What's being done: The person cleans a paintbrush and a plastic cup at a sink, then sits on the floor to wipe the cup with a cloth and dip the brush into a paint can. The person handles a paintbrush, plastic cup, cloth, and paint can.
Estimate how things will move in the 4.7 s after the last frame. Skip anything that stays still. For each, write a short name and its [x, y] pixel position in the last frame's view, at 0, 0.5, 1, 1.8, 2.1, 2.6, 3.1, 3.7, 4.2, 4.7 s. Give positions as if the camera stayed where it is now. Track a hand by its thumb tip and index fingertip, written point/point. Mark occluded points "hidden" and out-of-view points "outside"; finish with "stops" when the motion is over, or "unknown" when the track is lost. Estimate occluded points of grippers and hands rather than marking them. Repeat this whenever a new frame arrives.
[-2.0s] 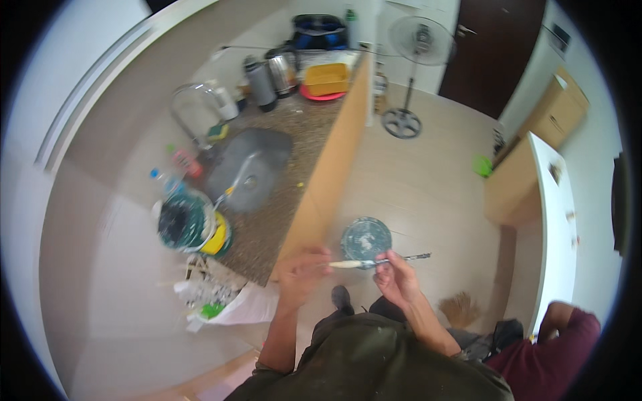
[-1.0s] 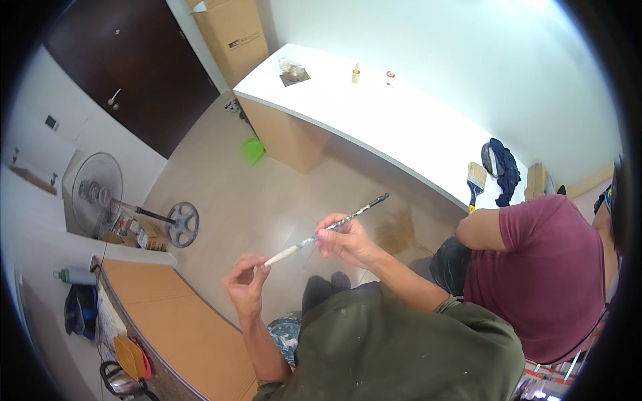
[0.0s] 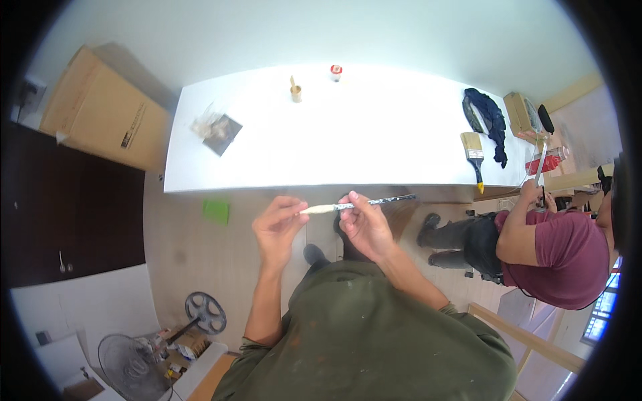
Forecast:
thin long-handled paintbrush: [357, 205] [386, 114] [403, 81] [395, 73] [395, 74] [401, 78] [400, 73] [405, 77] [403, 88] [402, 83]
left hand: [308, 219]/[304, 207] [353, 120]/[347, 105] [346, 75]/[354, 65] [342, 69]/[346, 60] [339, 68]/[340, 61] [323, 64]/[327, 59] [339, 68]/[344, 62] [347, 73]/[351, 63] [333, 77]/[338, 70] [340, 80]/[344, 74]
right hand: [357, 194]/[343, 203] [387, 115]/[379, 117] [406, 83]/[394, 87] [400, 76]/[388, 80] [399, 75]/[385, 80] [406, 70]/[391, 76] [402, 72]/[387, 77] [405, 74]/[391, 81] [404, 78]/[390, 86] [401, 79]/[388, 86]

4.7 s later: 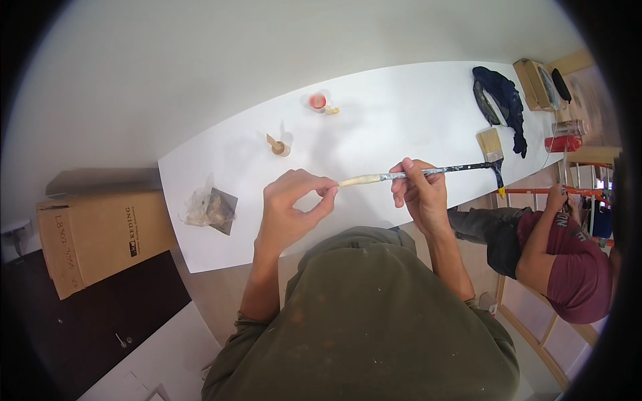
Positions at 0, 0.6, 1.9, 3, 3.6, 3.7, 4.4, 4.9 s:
thin long-handled paintbrush: [413, 173] [411, 178] [415, 281] [472, 364] [484, 374] [495, 371] [545, 336] [566, 303]
left hand: [329, 190]/[332, 184] [319, 190]/[322, 186] [357, 260]/[361, 263] [463, 344]/[467, 341] [501, 349]/[501, 348] [510, 347]/[509, 347] [552, 320]/[552, 318] [564, 302]/[564, 300]
right hand: [410, 158]/[393, 172] [408, 160]/[390, 176] [418, 270]/[403, 270] [474, 360]/[472, 354] [490, 366]/[492, 361] [499, 363]/[501, 358] [545, 329]/[544, 326] [565, 299]/[563, 300]

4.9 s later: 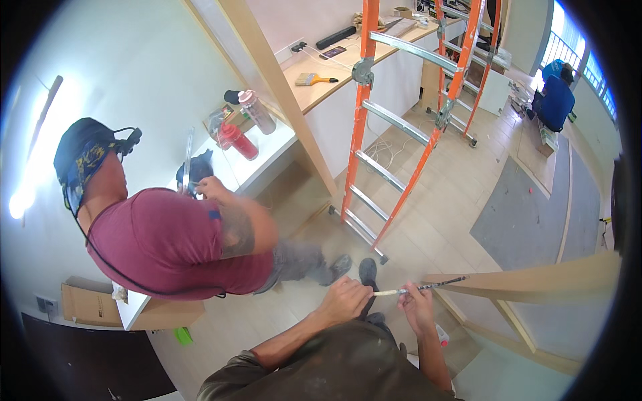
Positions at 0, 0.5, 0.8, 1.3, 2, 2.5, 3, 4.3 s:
thin long-handled paintbrush: [418, 288] [456, 228] [494, 207] [532, 155] [561, 131] [561, 95] [537, 52] [542, 58]
left hand: [371, 295]/[369, 292] [387, 225]/[384, 225] [394, 217]/[391, 215] [467, 175]/[462, 174] [506, 126]/[502, 125] [529, 94]/[526, 93] [517, 79]/[515, 79] [509, 57]/[508, 57]
right hand: [412, 283]/[403, 289] [450, 220]/[443, 225] [487, 188]/[486, 190] [522, 143]/[518, 147] [553, 124]/[550, 128] [552, 86]/[551, 90] [531, 51]/[530, 55] [535, 54]/[533, 56]

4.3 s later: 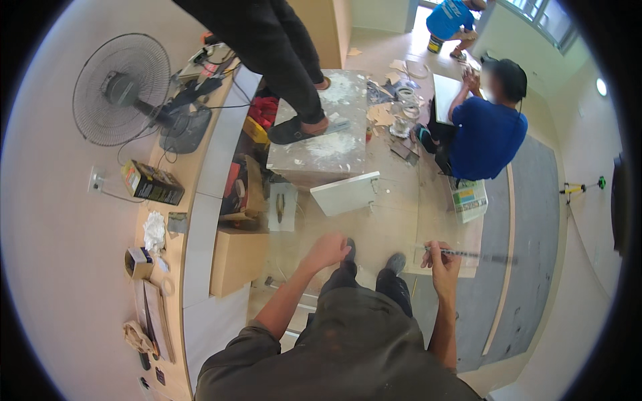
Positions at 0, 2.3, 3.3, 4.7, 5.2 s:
thin long-handled paintbrush: [461, 254] [601, 165] [586, 115] [533, 46] [553, 101]
left hand: [345, 250]/[341, 247] [559, 172]/[556, 171] [554, 189]/[551, 190] [555, 143]/[557, 147] [563, 160]/[563, 161]
right hand: [436, 241]/[426, 252] [599, 161]/[597, 165] [585, 118]/[585, 124] [534, 52]/[534, 56] [558, 104]/[555, 101]

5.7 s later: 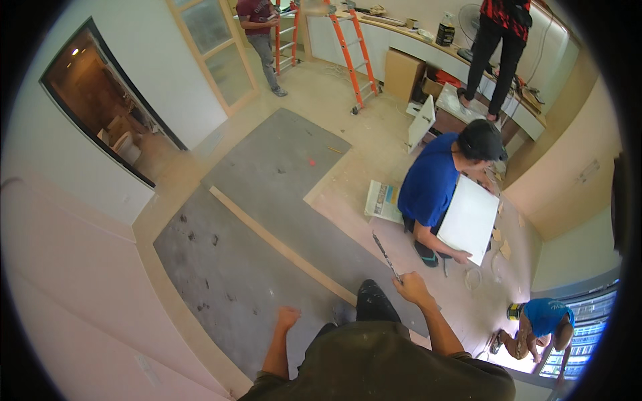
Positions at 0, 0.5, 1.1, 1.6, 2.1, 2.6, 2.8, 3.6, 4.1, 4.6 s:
thin long-handled paintbrush: [388, 261] [323, 182] [279, 122] [307, 110] [287, 61] [267, 42] [267, 41] [253, 43] [230, 41] [217, 36]
left hand: [302, 309]/[302, 313] [264, 249]/[265, 253] [240, 191]/[243, 195] [216, 108]/[215, 110] [238, 80]/[238, 82] [250, 38]/[251, 38] [250, 29]/[251, 29] [248, 27]/[248, 29] [233, 33]/[230, 35] [217, 35]/[219, 36]
right hand: [394, 279]/[403, 287] [328, 189]/[337, 195] [275, 122]/[279, 125] [299, 113]/[301, 117] [282, 63]/[285, 66] [265, 42]/[266, 43] [263, 42]/[264, 43] [249, 44]/[249, 45] [233, 39]/[235, 41] [222, 37]/[220, 39]

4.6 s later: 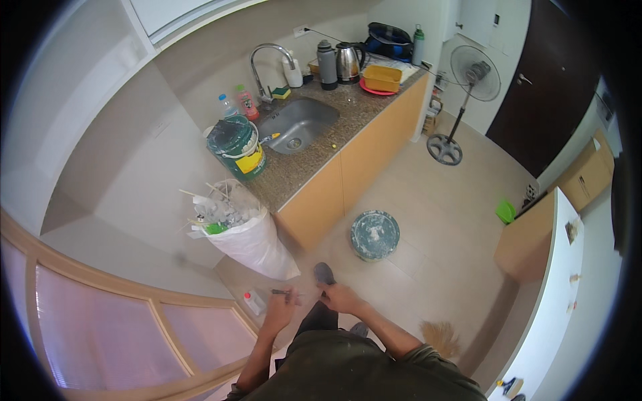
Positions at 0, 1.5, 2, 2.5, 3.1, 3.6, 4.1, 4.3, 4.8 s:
thin long-handled paintbrush: [285, 293] [275, 186] [280, 175] [281, 174] [283, 168] [284, 146] [263, 136] [265, 131] [255, 122]
small plastic cup: hidden [305, 76] [306, 77] [306, 88] [315, 103] [331, 112] [327, 103] [329, 100] [327, 111]
left hand: [294, 291]/[295, 297] [267, 179]/[268, 188] [274, 169]/[276, 177] [281, 172]/[283, 180] [281, 168]/[282, 175] [284, 151]/[283, 150] [275, 140]/[269, 140] [274, 134]/[269, 135] [272, 128]/[268, 130]
right hand: [321, 298]/[321, 290] [303, 79]/[311, 73] [304, 79]/[310, 75] [304, 90]/[310, 85] [314, 108]/[318, 99] [329, 117]/[335, 110] [331, 108]/[327, 99] [334, 104]/[328, 97] [331, 117]/[325, 115]

